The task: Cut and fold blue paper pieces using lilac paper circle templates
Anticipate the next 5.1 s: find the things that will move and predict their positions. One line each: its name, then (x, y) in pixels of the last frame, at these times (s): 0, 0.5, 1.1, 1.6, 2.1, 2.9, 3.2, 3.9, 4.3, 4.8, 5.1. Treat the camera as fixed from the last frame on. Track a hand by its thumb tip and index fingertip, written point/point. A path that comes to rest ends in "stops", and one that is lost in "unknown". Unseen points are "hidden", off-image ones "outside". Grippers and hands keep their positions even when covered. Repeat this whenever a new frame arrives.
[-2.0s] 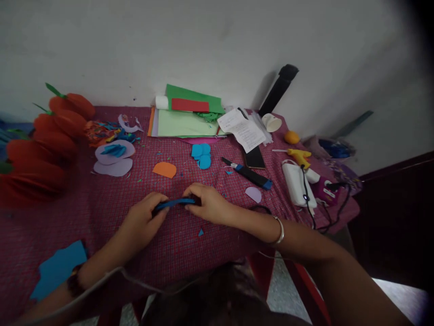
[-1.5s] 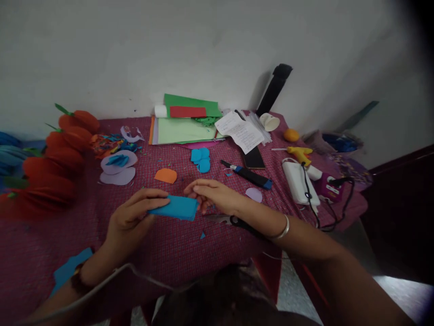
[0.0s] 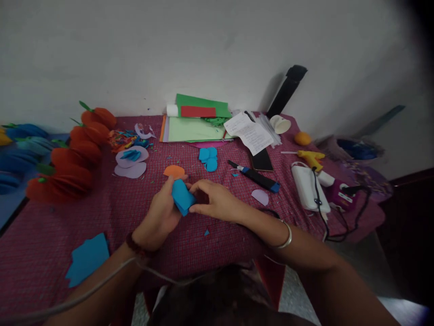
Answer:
stack of blue paper rectangles: (182, 197) (186, 202) (182, 209) (179, 205) (181, 211) stops
blue paper piece: hidden hidden hidden (198, 178) (196, 182) (175, 176) (169, 177) (163, 208) (184, 189) (187, 184) (183, 179)
blue paper piece: hidden hidden hidden hidden hidden hidden hidden (194, 178) (196, 181) (198, 180) (201, 173)
left hand: (176, 176)/(186, 177) (182, 180)/(191, 182) (183, 181)/(191, 188) (174, 178)/(185, 183) (190, 182)/(184, 191) (170, 175)/(165, 176) (164, 176)/(159, 179) (169, 197)/(171, 190) (191, 188)/(185, 189) (184, 176)/(192, 183) (185, 180)/(180, 181)
right hand: (190, 210)/(191, 195) (193, 218)/(190, 197) (192, 206)/(189, 200) (209, 172)/(216, 179) (212, 170)/(206, 175) (190, 225)/(176, 201) (190, 215)/(181, 207) (206, 173)/(208, 177) (201, 178)/(207, 181) (202, 176)/(207, 182) (208, 170)/(212, 175)

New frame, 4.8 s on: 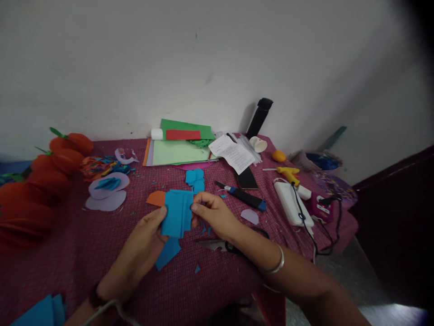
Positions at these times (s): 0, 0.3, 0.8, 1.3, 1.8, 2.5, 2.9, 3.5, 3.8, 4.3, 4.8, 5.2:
blue paper piece: (174, 215) (169, 209) (166, 239) (163, 232) (166, 227) (159, 230) (167, 229) hidden hidden hidden hidden hidden
blue paper piece: (186, 209) (189, 201) (184, 209) (188, 214) (193, 218) (183, 224) (189, 225) (186, 206) (189, 218) (178, 216) (182, 213) (182, 216)
left hand: (170, 205)/(179, 212) (171, 210)/(166, 211) (170, 222)/(172, 224) (180, 223)/(173, 237) (176, 228)/(179, 232) (174, 227)/(167, 237) (178, 227)/(178, 206) (178, 213)/(174, 221) (176, 234)/(183, 210) (174, 218)/(170, 228) stops
right hand: (190, 205)/(195, 210) (196, 197)/(200, 201) (193, 204)/(199, 208) (196, 201)/(195, 210) (197, 208)/(200, 213) (191, 211)/(191, 205) (197, 206)/(191, 202) (191, 206)/(191, 202) (191, 214)/(194, 215) (190, 218)/(189, 226) (190, 210)/(193, 211) (191, 213)/(193, 215)

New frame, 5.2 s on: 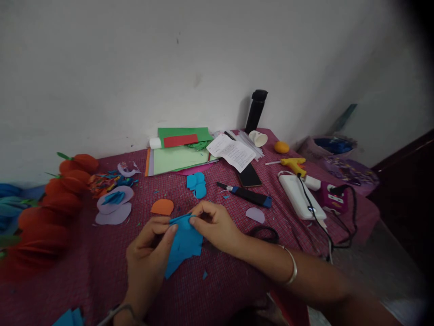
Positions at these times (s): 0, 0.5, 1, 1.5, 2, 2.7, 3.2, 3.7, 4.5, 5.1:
blue paper piece: hidden hidden hidden hidden hidden hidden hidden (178, 228) (178, 216) (184, 218)
blue paper piece: (182, 224) (182, 225) (185, 229) (190, 230) (185, 230) (197, 207) (199, 203) (199, 198) (202, 214) (206, 216)
left hand: (175, 228)/(173, 236) (175, 228)/(173, 236) (179, 228)/(170, 224) (186, 231)/(174, 252) (197, 235)/(197, 235) (189, 235)/(187, 222) (194, 239)/(199, 215) (183, 215)/(180, 217) (183, 215)/(179, 207) (176, 211)/(180, 214)
right hand: (190, 220)/(193, 222) (191, 219)/(195, 219) (191, 223)/(188, 215) (188, 224)/(192, 227) (187, 225)/(191, 228) (203, 206)/(198, 208) (206, 202)/(196, 206) (207, 201)/(196, 203) (190, 221)/(193, 224) (193, 219)/(198, 223)

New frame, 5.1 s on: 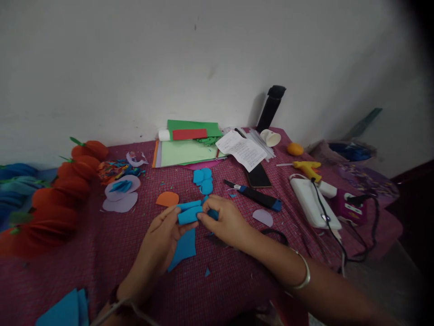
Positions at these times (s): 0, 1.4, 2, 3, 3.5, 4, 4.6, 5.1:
blue paper piece: (190, 213) (195, 215) (194, 214) (193, 230) (190, 224) (194, 224) (193, 210) (190, 218)
blue paper piece: (212, 213) (214, 214) (214, 214) (202, 208) (208, 218) stops
left hand: (183, 205)/(186, 208) (194, 216)/(196, 212) (198, 214)/(201, 210) (194, 222)/(186, 234) (194, 221)/(189, 235) (190, 219)/(186, 233) (201, 221)/(195, 229) (188, 212)/(184, 234)
right hand: (199, 215)/(204, 219) (203, 214)/(209, 219) (203, 214)/(210, 220) (195, 222)/(204, 229) (196, 221)/(201, 225) (194, 227)/(200, 231) (199, 211)/(209, 221) (195, 217)/(205, 227)

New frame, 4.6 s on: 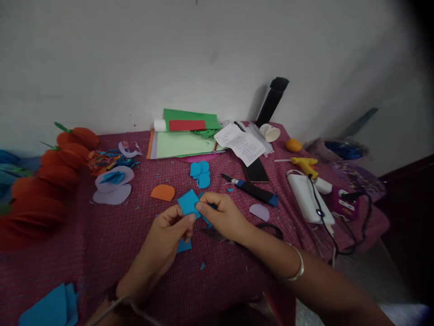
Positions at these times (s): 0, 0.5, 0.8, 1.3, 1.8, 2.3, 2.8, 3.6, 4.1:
blue paper piece: (189, 204) (186, 212) (186, 218) (186, 209) (173, 204) (190, 215) (196, 217) (212, 199) (213, 197)
blue paper piece: (207, 216) (207, 212) (206, 214) (208, 210) (200, 205) (198, 209) (199, 216) (212, 199) (213, 197)
left hand: (197, 216)/(191, 223) (184, 206)/(179, 228) (182, 208)/(180, 222) (195, 222)/(184, 238) (167, 205)/(163, 212) (185, 208)/(187, 214) (189, 215)/(191, 216) (181, 245)/(182, 246) (172, 235)/(192, 230)
right hand: (196, 205)/(206, 216) (192, 211)/(201, 221) (191, 216)/(201, 225) (195, 210)/(201, 220) (201, 203)/(192, 194) (196, 211)/(199, 215) (190, 229)/(183, 214) (197, 197)/(200, 214) (205, 187)/(203, 205)

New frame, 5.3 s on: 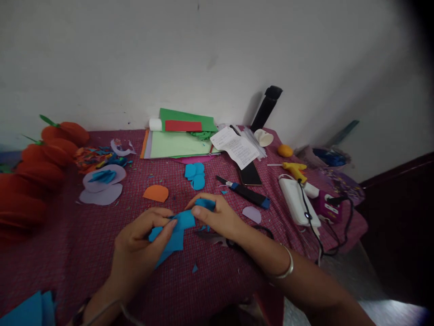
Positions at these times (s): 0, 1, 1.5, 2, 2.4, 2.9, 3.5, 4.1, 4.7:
blue paper piece: (205, 205) (205, 204) (207, 204) (205, 205) (204, 205) (199, 215) (204, 204) (201, 210) (201, 206)
blue paper piece: (205, 205) (205, 204) (207, 204) (205, 205) (204, 205) (199, 215) (204, 204) (201, 210) (201, 206)
blue paper piece: (183, 220) (182, 218) (182, 217) (182, 218) (181, 217) (183, 233) (184, 218) (180, 218) (181, 215)
left hand: (173, 223)/(172, 230) (171, 224)/(172, 229) (171, 221)/(169, 226) (172, 220)/(170, 227) (171, 219)/(166, 218) (183, 230)/(184, 215) (189, 230)/(190, 220) (185, 223)/(179, 221) (184, 221)/(180, 219)
right hand: (188, 212)/(189, 214) (183, 220)/(192, 213) (188, 213)/(196, 213) (187, 215)/(193, 213) (187, 216)/(193, 213) (184, 230)/(187, 229) (188, 214)/(192, 215) (188, 217)/(191, 220) (186, 214)/(191, 215)

